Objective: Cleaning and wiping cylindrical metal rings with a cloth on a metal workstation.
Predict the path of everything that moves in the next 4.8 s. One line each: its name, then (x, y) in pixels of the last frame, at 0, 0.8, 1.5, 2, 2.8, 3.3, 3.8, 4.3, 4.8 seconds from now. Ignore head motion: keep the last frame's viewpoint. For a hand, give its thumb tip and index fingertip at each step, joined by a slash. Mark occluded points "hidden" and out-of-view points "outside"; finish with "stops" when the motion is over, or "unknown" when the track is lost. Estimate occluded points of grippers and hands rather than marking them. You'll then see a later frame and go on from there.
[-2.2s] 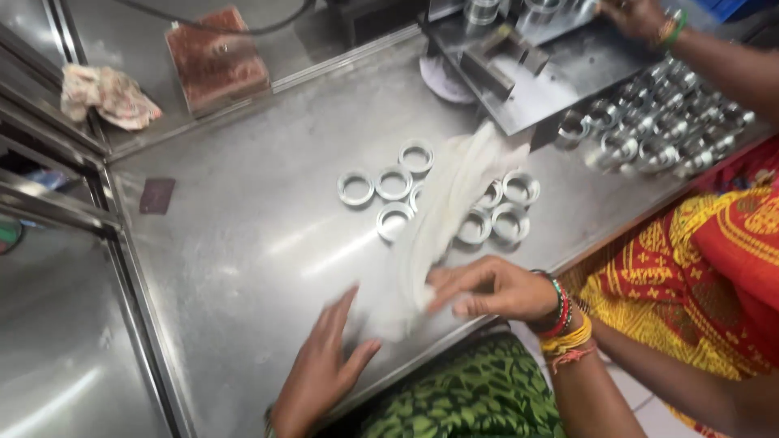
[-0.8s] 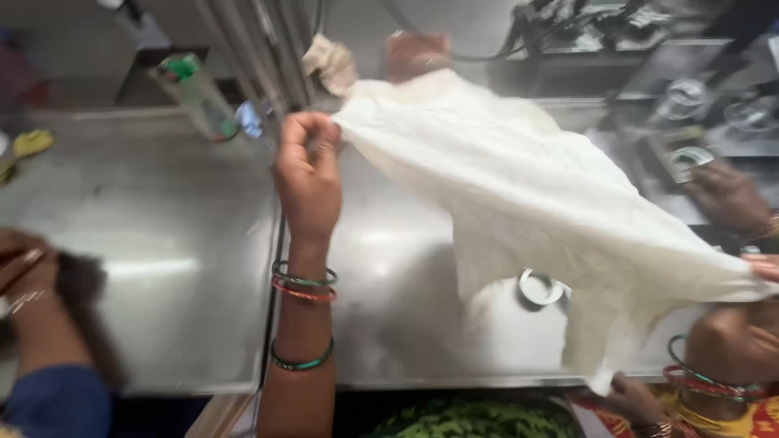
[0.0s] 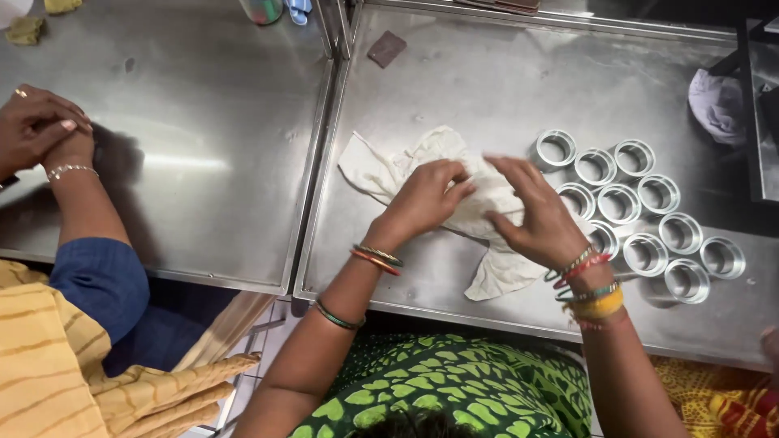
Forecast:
white wiping cloth: (456, 201) (528, 110) (436, 201) (454, 183) (470, 201) (460, 216) (480, 205) (492, 170) (576, 249)
left hand: (474, 189)/(464, 179) (381, 220)/(414, 197) (373, 197)/(361, 173) (351, 169)/(331, 133) (363, 268)/(364, 263) (465, 339)/(461, 310) (458, 232)/(457, 222) unknown

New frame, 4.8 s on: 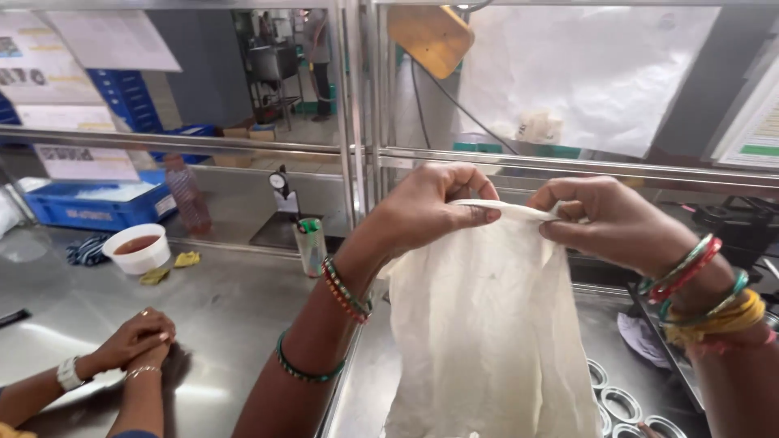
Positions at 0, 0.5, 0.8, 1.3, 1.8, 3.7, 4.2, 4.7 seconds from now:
white wiping cloth: (487, 322) (487, 332) (504, 333) (497, 325) (525, 239) (572, 151) (593, 195) (501, 165)
left hand: (497, 220)/(489, 212) (520, 252)/(516, 238) (519, 213)/(520, 227) (546, 198)/(519, 211) (577, 43)/(566, 53) outside outside (466, 65)/(475, 65)
right hand: (535, 231)/(526, 225) (549, 226)/(526, 215) (559, 230)/(541, 234) (560, 205)/(550, 207) (578, 37)/(571, 28) unknown

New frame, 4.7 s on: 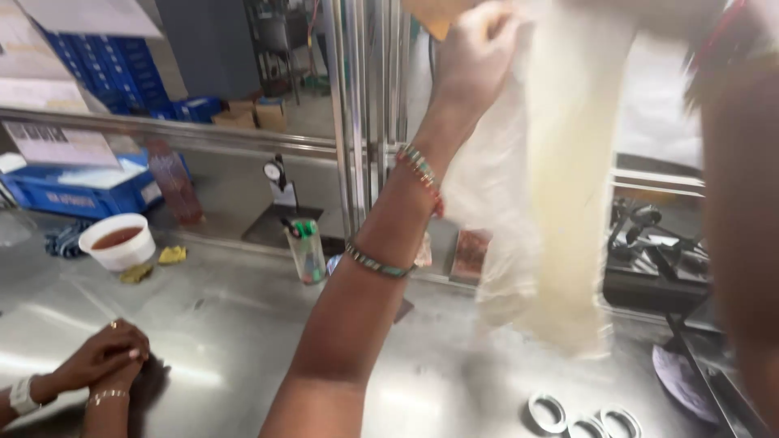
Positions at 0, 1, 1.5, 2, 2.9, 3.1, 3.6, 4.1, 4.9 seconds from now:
white wiping cloth: (554, 183) (408, 358) (501, 374) (496, 418) outside outside (489, 434) (525, 422) (463, 367)
left hand: (514, 51)/(526, 50) (495, 355)/(490, 360) (359, 269)/(362, 266) (230, 275)/(227, 287) (454, 393)/(462, 390) (457, 380)/(465, 379) (452, 351)/(439, 348) (316, 289)/(304, 289) (286, 308)/(287, 309)
right hand: (559, 57)/(557, 59) (491, 390)/(505, 400) outside outside (494, 413)/(493, 408) (481, 403)/(481, 380) (487, 384)/(490, 405) outside outside

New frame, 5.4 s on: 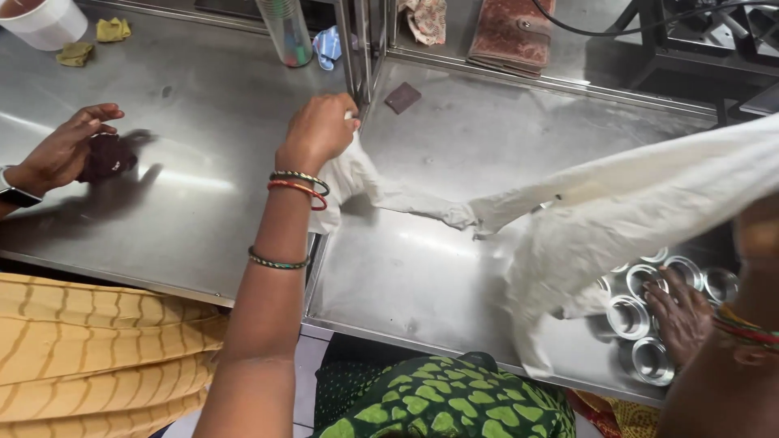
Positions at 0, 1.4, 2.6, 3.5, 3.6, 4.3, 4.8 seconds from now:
white wiping cloth: (359, 183) (398, 247) (410, 255) (401, 230) (430, 222) (417, 264) (424, 270)
larger white cloth piece: (609, 219) (545, 228) (721, 113) (689, 113) (703, 112) (707, 172) (707, 172)
left hand: (366, 124)/(360, 118) (542, 328)/(516, 334) (398, 202)/(391, 190) (404, 196)/(398, 189) (435, 175)/(429, 169) (435, 230)/(428, 224) (455, 259)/(446, 261)
right hand: (740, 193)/(734, 192) (601, 136)/(599, 142) (708, 142)/(707, 124) (658, 150)/(670, 146) (649, 153)/(666, 143) (495, 262)/(494, 243) (469, 270)/(468, 270)

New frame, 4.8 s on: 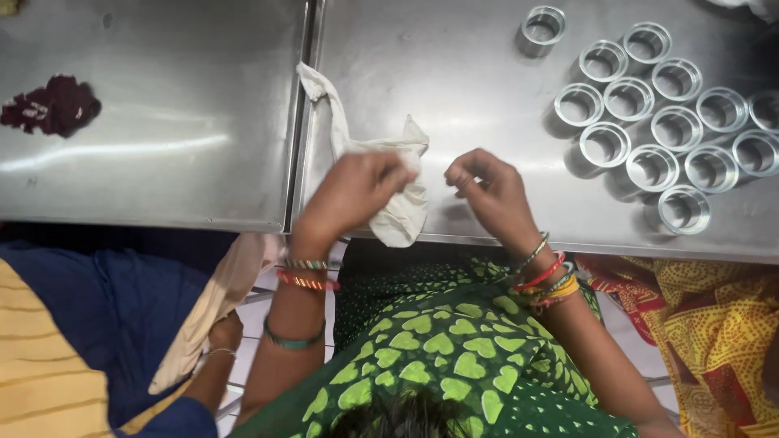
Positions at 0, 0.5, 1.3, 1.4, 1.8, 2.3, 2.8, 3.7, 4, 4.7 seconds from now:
white wiping cloth: (389, 189) (474, 175) (488, 140) (479, 115) (529, 109) (503, 117) (494, 99) (554, 280) (544, 202) (536, 261)
cylindrical metal ring: (605, 145) (605, 145) (605, 145) (605, 145) (605, 145) (605, 145) (605, 145) (542, 177) (523, 209) (548, 212)
left hand: (420, 170)/(413, 173) (453, 171)/(459, 134) (417, 95)/outside (402, 71)/outside (541, 122)/(499, 57) (524, 68)/(540, 93) outside/(464, 37) (547, 199)/(555, 185) (549, 216)/(549, 206) (558, 237)/(559, 222)
right hand: (443, 177)/(443, 177) (527, 172)/(496, 140) (568, 111)/(547, 97) (564, 98)/(545, 87) (559, 93)/(555, 53) (554, 122)/(566, 50) (519, 125)/(509, 98) (550, 260)/(564, 235) (567, 204)/(586, 184) (551, 214)/(554, 177)

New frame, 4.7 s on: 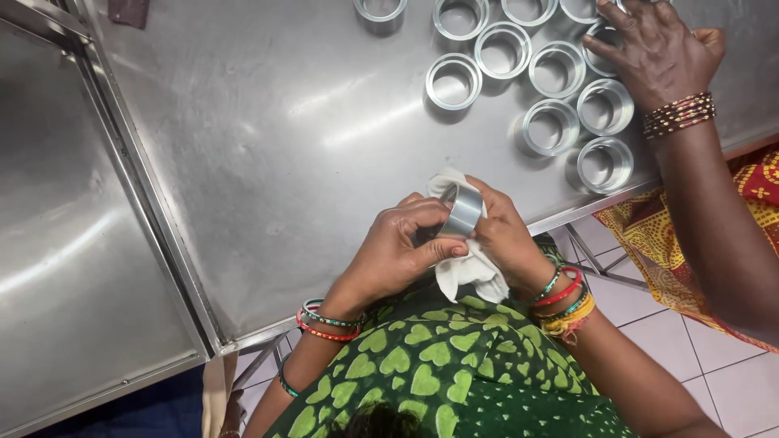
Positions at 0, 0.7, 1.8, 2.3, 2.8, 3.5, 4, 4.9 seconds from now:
white wiping cloth: (469, 262) (478, 202) (453, 167) (401, 220) (579, 148) (502, 157) (443, 229) (438, 196)
cylindrical metal ring: (460, 212) (432, 200) hidden (350, 176) (323, 165) (304, 171) stops
cylindrical metal ring: (453, 82) (453, 82) (453, 82) (453, 82) (453, 82) (394, 141) (425, 192) (407, 152)
left hand: (465, 253)/(466, 231) (417, 225)/(417, 190) unknown
right hand: (462, 216)/(451, 177) (454, 213)/(460, 167) (453, 194)/(451, 162) (407, 239)/(401, 206) (545, 153)/(581, 119) (492, 173)/(502, 124) (428, 195)/(413, 157) (411, 191)/(424, 146)

